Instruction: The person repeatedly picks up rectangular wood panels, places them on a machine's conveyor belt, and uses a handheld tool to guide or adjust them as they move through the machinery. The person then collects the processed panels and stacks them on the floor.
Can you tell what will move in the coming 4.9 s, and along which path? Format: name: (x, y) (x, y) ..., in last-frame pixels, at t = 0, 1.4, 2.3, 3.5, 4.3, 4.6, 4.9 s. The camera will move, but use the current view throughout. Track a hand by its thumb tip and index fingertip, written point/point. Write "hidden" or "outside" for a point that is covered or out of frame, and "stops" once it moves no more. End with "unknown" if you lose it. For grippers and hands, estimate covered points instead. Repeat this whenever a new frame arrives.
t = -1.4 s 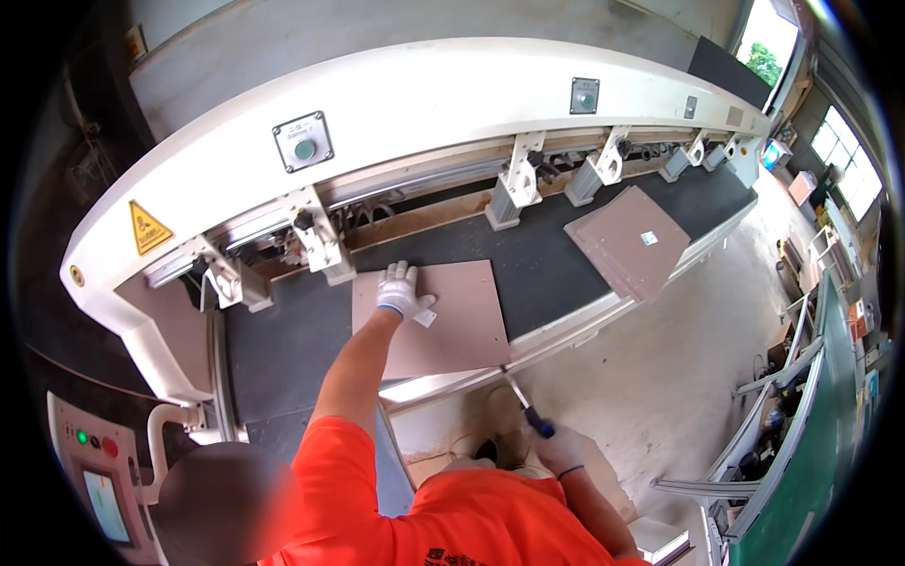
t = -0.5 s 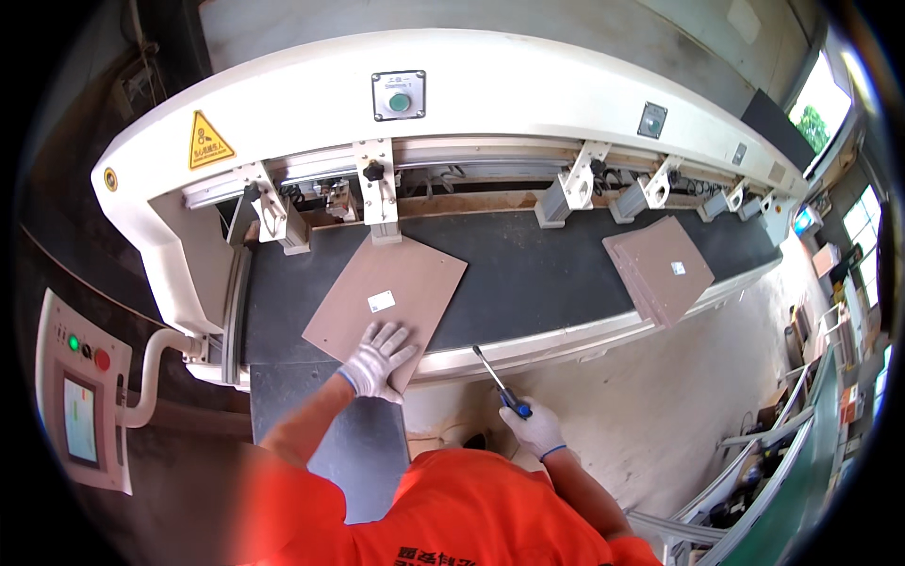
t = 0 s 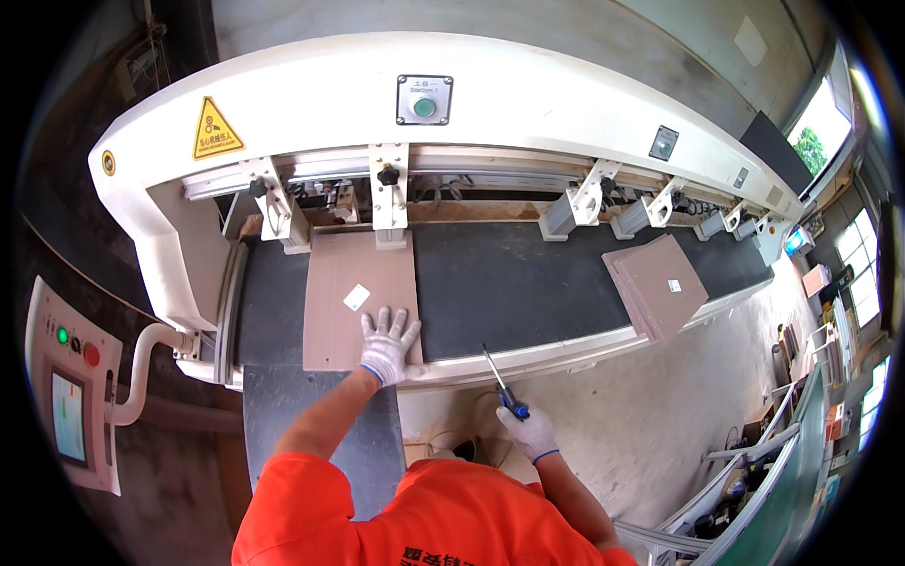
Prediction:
blue and black air blow gun: (511, 402) (575, 396) (658, 519) outside hidden hidden hidden
left hand: (425, 369)/(414, 322) (613, 420)/(626, 392) (702, 477)/(701, 473) outside/(724, 559) unknown
right hand: (500, 410)/(511, 405) (573, 411)/(574, 401) (654, 526)/(654, 524) outside unknown

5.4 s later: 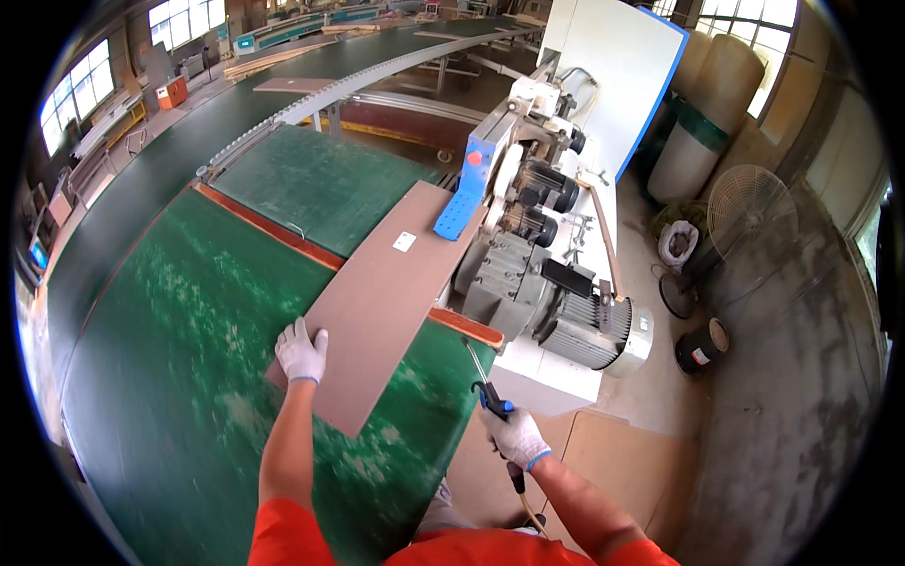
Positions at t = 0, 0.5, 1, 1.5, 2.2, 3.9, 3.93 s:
blue and black air blow gun: (495, 403) (541, 442) outside outside hidden hidden hidden
long brown panel with drilled holes: (379, 300) (479, 383) (691, 515) hidden outside hidden hidden
left hand: (322, 336)/(298, 321) (459, 478)/(433, 458) (614, 518)/(605, 516) outside (708, 554)/(708, 550) unknown
right hand: (481, 413)/(487, 428) (530, 446)/(530, 450) outside outside unknown

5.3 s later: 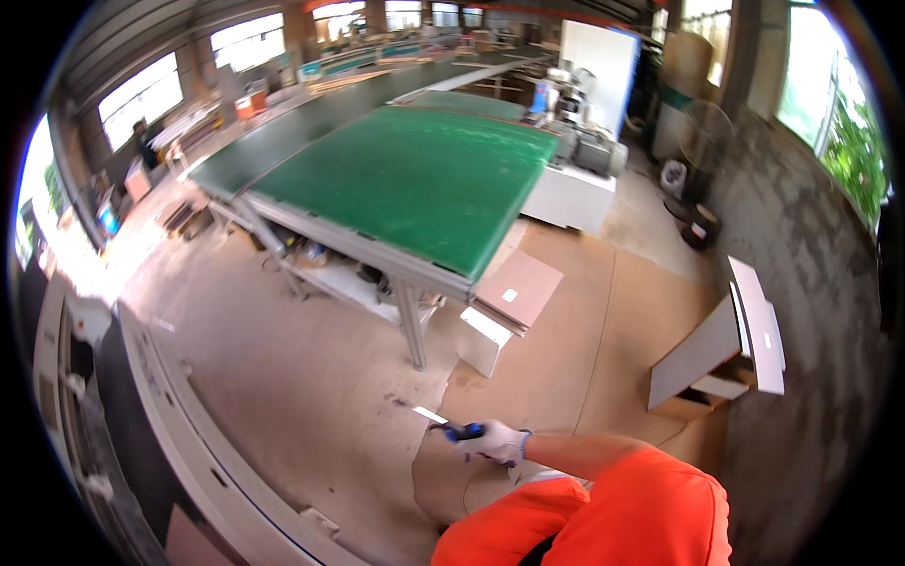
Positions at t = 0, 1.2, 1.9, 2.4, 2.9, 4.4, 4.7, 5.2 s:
blue and black air blow gun: (464, 432) (667, 186) (634, 172) (590, 189) (568, 184) (574, 152) (543, 132) (549, 131)
left hand: outside (674, 174)/(678, 169) (681, 161)/(684, 158) (610, 159)/(607, 159) (568, 179)/(567, 183) (578, 148)/(575, 152) (562, 146)/(560, 150) (533, 135)/(531, 139)
right hand: (454, 448)/(455, 445) (661, 187)/(659, 188) (634, 173)/(632, 177) (592, 190)/(590, 194) (570, 187)/(565, 189) (577, 158)/(566, 154) (541, 131)/(542, 135) (545, 127)/(547, 135)

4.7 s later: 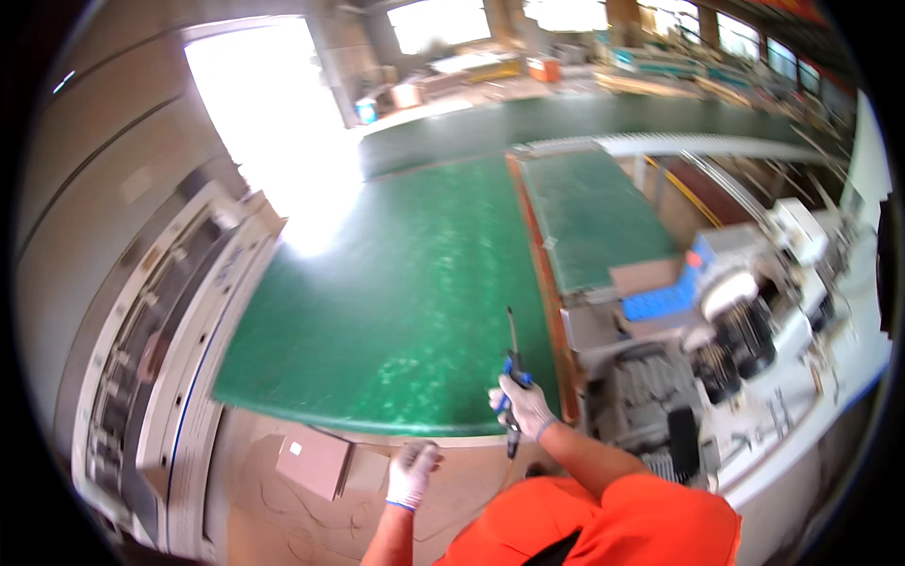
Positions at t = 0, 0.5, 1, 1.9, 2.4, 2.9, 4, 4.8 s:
blue and black air blow gun: (515, 382) (589, 380) (629, 386) (637, 375) (633, 380) (586, 418) (413, 449) outside
extra-long brown panel: (648, 283) (648, 283) (612, 282) (580, 298) (560, 311) (518, 329) (321, 463) hidden
left hand: (428, 448)/(433, 448) (509, 367)/(507, 368) (550, 296)/(542, 282) (460, 304)/(451, 293) (415, 310)/(401, 301) (374, 323)/(361, 315) outside unknown
right hand: (498, 378)/(496, 387) (585, 366)/(576, 383) (621, 380)/(611, 399) (630, 366)/(622, 379) (624, 377)/(617, 392) (581, 409)/(574, 420) (418, 434)/(402, 445) outside

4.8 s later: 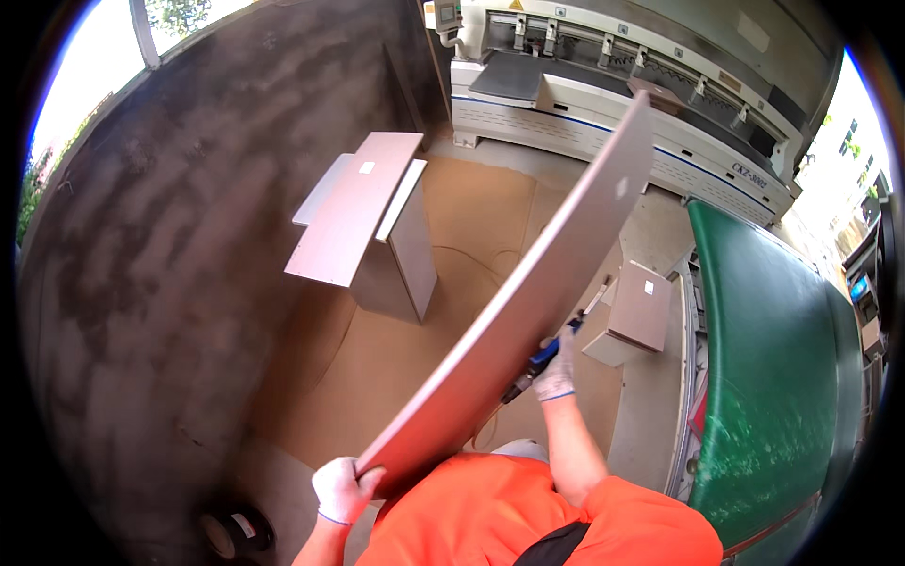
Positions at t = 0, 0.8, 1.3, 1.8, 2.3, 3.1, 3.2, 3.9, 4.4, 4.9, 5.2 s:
blue and black air blow gun: (549, 352) (437, 252) (458, 225) (452, 219) (410, 212) (378, 227) (382, 222) (384, 238) (440, 245) (508, 352) (597, 372)
long brown panel with drilled holes: (351, 207) (351, 207) (351, 207) (351, 207) (324, 210) (335, 215) (340, 213) (368, 229) (375, 213) (361, 197) (361, 197)
extra-long brown panel: (523, 311) (403, 252) (410, 246) (422, 258) (403, 229) (420, 123) stops
left hand: (381, 472)/(360, 472) (335, 385)/(320, 406) (338, 313)/(326, 333) (323, 281)/(334, 283) (301, 287)/(300, 279) (307, 320)/(309, 304) (306, 309)/(310, 295) (303, 291)/(304, 309) (303, 269)/(299, 284) (504, 317)/(514, 323) (613, 335)/(607, 355)
right hand: (570, 325)/(550, 328) (425, 252)/(430, 258) (444, 224)/(452, 229) (439, 222)/(447, 228) (400, 215)/(408, 222) (364, 230)/(370, 237) (367, 226)/(374, 234) (373, 250)/(389, 253) (424, 257)/(429, 257) (502, 355)/(495, 374) (628, 419)/(615, 428)

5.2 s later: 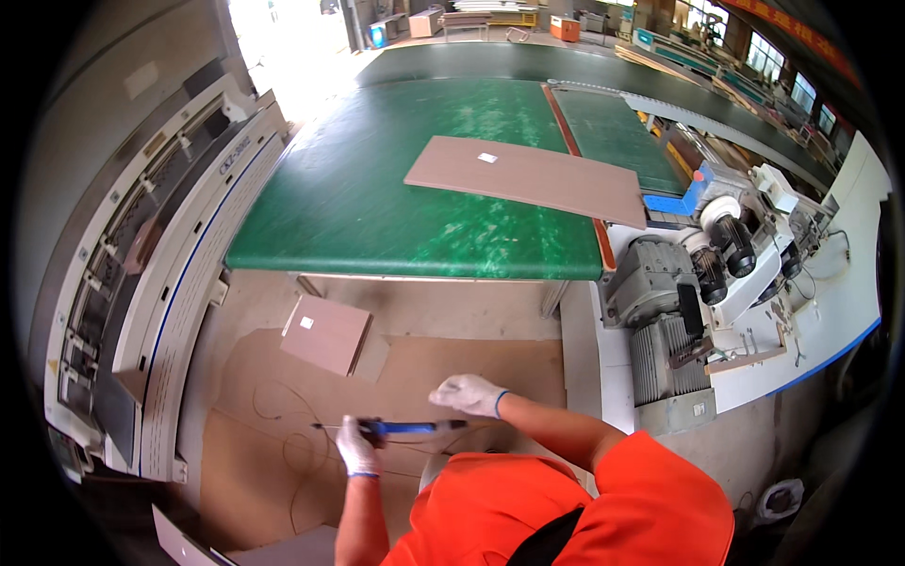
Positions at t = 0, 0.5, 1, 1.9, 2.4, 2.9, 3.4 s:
blue and black air blow gun: (385, 427) (290, 290) hidden hidden hidden hidden hidden
wide rectangular brown panel: (530, 178) (530, 178) (499, 132) (493, 179) (397, 282) (316, 541) outside
left hand: (345, 413)/(367, 418) (277, 294)/(287, 299) (496, 204)/(479, 197) (453, 297)/(436, 310) (398, 396)/(403, 422) (439, 560)/(466, 555) outside
right hand: (433, 396)/(444, 398) (534, 234)/(542, 237) (535, 157)/(554, 148) (534, 282)/(552, 275) (478, 336)/(486, 340) (379, 476)/(384, 461) outside

